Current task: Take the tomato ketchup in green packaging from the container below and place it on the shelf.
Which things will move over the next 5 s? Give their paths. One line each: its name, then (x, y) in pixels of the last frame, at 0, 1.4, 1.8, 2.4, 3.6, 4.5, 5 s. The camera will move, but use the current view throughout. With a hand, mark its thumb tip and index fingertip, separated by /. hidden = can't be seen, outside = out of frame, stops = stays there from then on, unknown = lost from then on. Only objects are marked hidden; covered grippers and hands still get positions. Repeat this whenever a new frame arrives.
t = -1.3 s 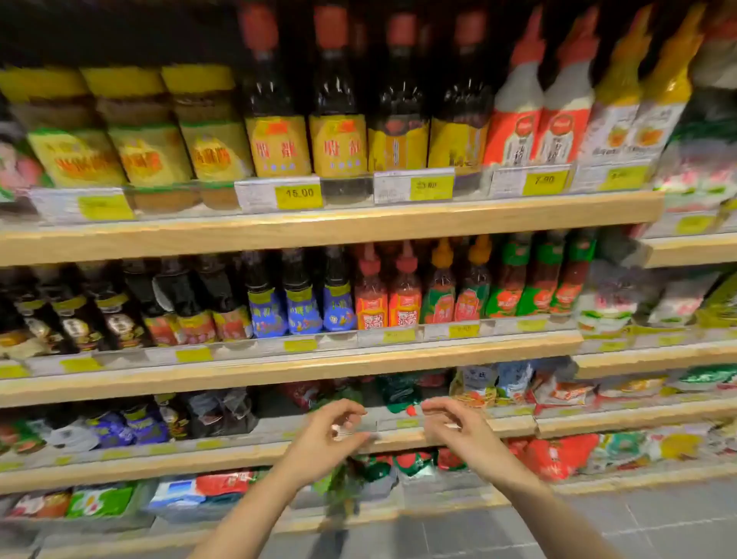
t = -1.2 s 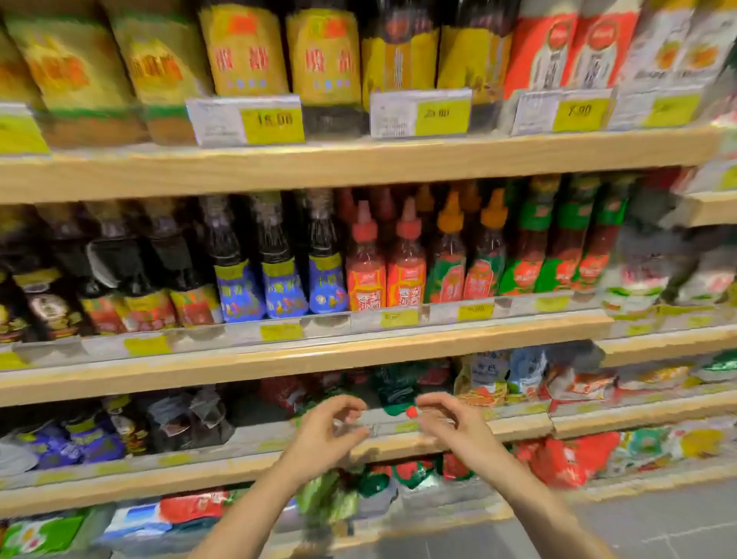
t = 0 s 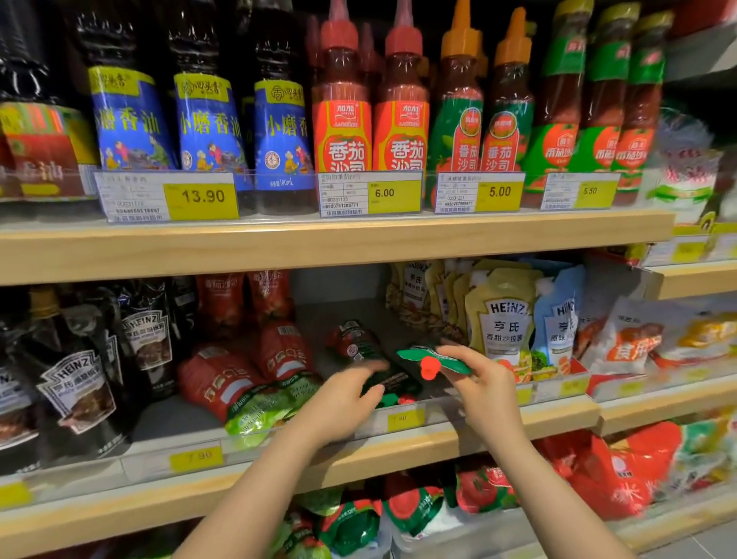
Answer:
green ketchup pouch: (431, 361) (414, 307) (413, 314) stops
green ketchup pouch: (366, 355) (366, 355) (366, 355) (345, 361) (359, 334) (342, 315) (342, 315)
left hand: (384, 381)/(388, 358) (422, 346)/(388, 329) (349, 390)/(342, 361) (342, 396)/(342, 364) (271, 435)/(267, 412) (262, 427)/(258, 408) (250, 413)/(244, 378)
right hand: (440, 368)/(432, 350) (487, 377)/(491, 384) (417, 379)/(417, 363) (371, 385)/(365, 376) (351, 374)/(381, 351) (298, 392)/(320, 384) (319, 375)/(320, 378)

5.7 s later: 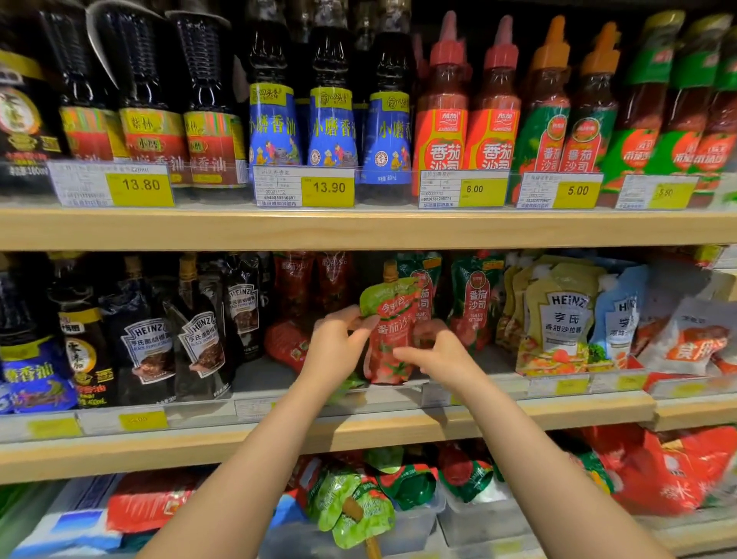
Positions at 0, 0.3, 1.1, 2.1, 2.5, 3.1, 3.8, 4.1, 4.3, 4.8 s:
red ketchup pouch with light green top: (389, 331) (383, 323) (361, 302) stops
red ketchup pouch with light green top: (293, 348) (293, 348) (298, 349) (301, 332) (299, 321) (307, 323) (301, 305) stops
left hand: (375, 315)/(379, 314) (365, 360)/(356, 377) (331, 362)/(330, 357) (285, 302)/(282, 314) (311, 331)/(280, 319) (320, 356)/(284, 337) (361, 341)/(356, 322) (376, 353)/(373, 336) (390, 354)/(387, 344) (530, 475)/(530, 446)
right hand: (392, 348)/(403, 339) (385, 357)/(400, 353) (373, 328)/(379, 323) (340, 304)/(325, 294) (322, 320)/(304, 300) (408, 359)/(412, 348) (413, 348)/(406, 330) (412, 348)/(409, 335) (421, 349)/(415, 347) (575, 446)/(561, 411)

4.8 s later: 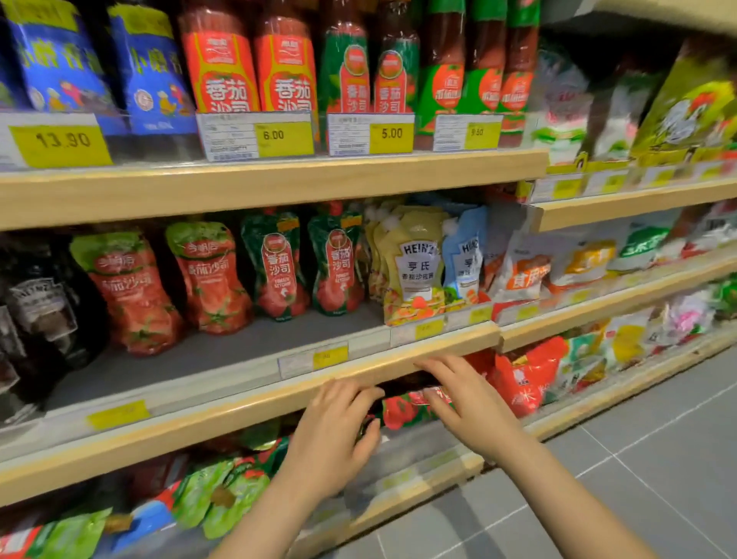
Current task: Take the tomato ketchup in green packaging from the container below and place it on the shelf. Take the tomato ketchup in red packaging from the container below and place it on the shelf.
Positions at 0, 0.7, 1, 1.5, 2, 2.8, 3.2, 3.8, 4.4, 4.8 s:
green ketchup pouch: (412, 408) (412, 408) (440, 399) (469, 417) (503, 435) (503, 380) (461, 342) (356, 274) (345, 266) (345, 265)
left hand: (378, 421)/(381, 394) (422, 420)/(405, 384) (421, 424)/(406, 384) (442, 455)/(433, 403) (497, 480)/(482, 439) (485, 429)/(466, 387) (328, 377)/(304, 346) (277, 381)/(256, 354) stops
right hand: (421, 385)/(411, 354) (476, 417)/(474, 395) (473, 437)/(473, 421) (490, 410)/(484, 401) (508, 380)/(509, 370) (471, 402)/(490, 370) (424, 363)/(456, 332) (339, 298)/(363, 303) (344, 299)/(367, 272) (348, 301)/(363, 298)

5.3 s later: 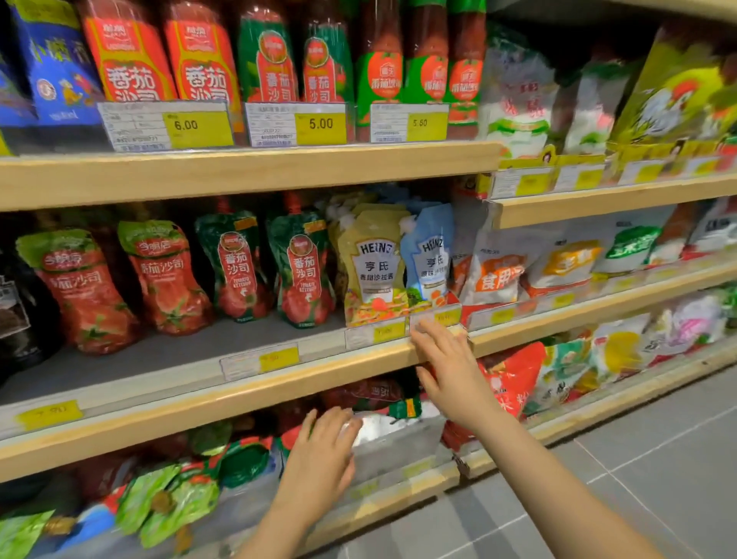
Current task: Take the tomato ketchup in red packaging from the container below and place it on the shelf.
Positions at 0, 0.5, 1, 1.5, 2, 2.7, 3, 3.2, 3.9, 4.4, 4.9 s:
green ketchup pouch: (295, 436) (295, 436) (318, 437) (318, 476) (325, 500) (345, 457) (318, 303) (312, 269) (317, 281) stops
left hand: (348, 479)/(357, 435) (300, 475)/(328, 426) (293, 460)/(301, 418) (320, 544)/(329, 499) (347, 546)/(331, 495) (357, 504)/(344, 456) (331, 350)/(313, 314) (319, 308)/(304, 280) (325, 318)/(298, 299) (363, 427)/(355, 402) (371, 422)/(351, 407)
right hand: (419, 365)/(409, 326) (368, 455)/(362, 432) (335, 426)/(338, 422) (326, 483)/(332, 486) (352, 499)/(351, 500) (367, 376)/(356, 376) (382, 338)/(379, 321) (385, 324)/(381, 299) (401, 336)/(383, 315) (416, 387)/(405, 342) (406, 417)/(417, 395)

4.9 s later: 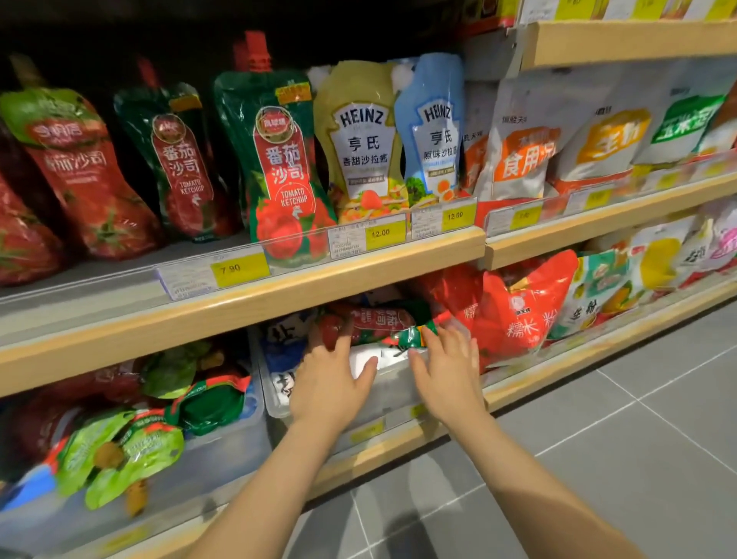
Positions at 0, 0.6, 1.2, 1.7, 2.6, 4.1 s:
green ketchup pouch: (375, 324) (408, 353) (354, 379) (147, 234) (165, 175) (150, 155)
left hand: (371, 353)/(346, 340) (379, 400)/(367, 353) (368, 443)/(351, 360) (198, 316)/(181, 239) (197, 229)/(149, 216) (33, 543)/(43, 505)
right hand: (413, 345)/(425, 321) (459, 341)/(457, 334) (343, 283)/(336, 281) (151, 138)/(133, 102) (340, 234)/(331, 221) (187, 429)/(184, 400)

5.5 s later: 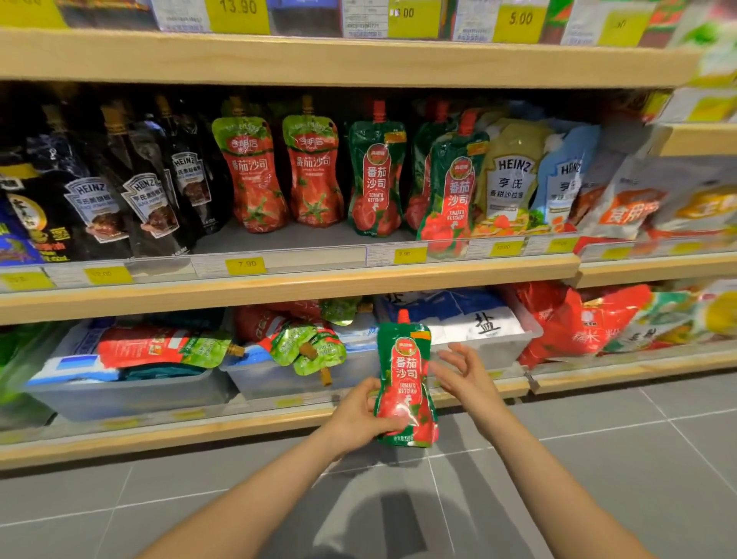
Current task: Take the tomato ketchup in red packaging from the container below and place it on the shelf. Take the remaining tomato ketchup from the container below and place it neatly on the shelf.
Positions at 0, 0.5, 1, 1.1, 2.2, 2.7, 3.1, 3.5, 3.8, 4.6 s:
green ketchup pouch: (405, 383) (402, 368) (387, 328) (392, 312) (389, 191) stops
red ketchup pouch with light green top: (161, 348) (161, 348) (161, 348) (161, 348) (161, 348) (161, 348) (161, 348) (161, 348) (157, 351) (212, 379)
left hand: (406, 424)/(394, 391) (394, 414)/(388, 371) (389, 376)/(377, 335) (390, 359)/(379, 317) (397, 211)/(379, 206) (389, 217)/(370, 207) (254, 327)/(252, 313) (180, 379)/(166, 342) (187, 389)/(172, 345) (226, 363)/(228, 349)
right hand: (428, 364)/(438, 349) (418, 308)/(406, 315) (407, 345)/(398, 332) (406, 347)/(397, 330) (458, 249)/(459, 233) (458, 246)/(458, 233) (348, 319)/(344, 303) (225, 356)/(226, 336) (218, 361)/(219, 346) (187, 294)/(198, 304)

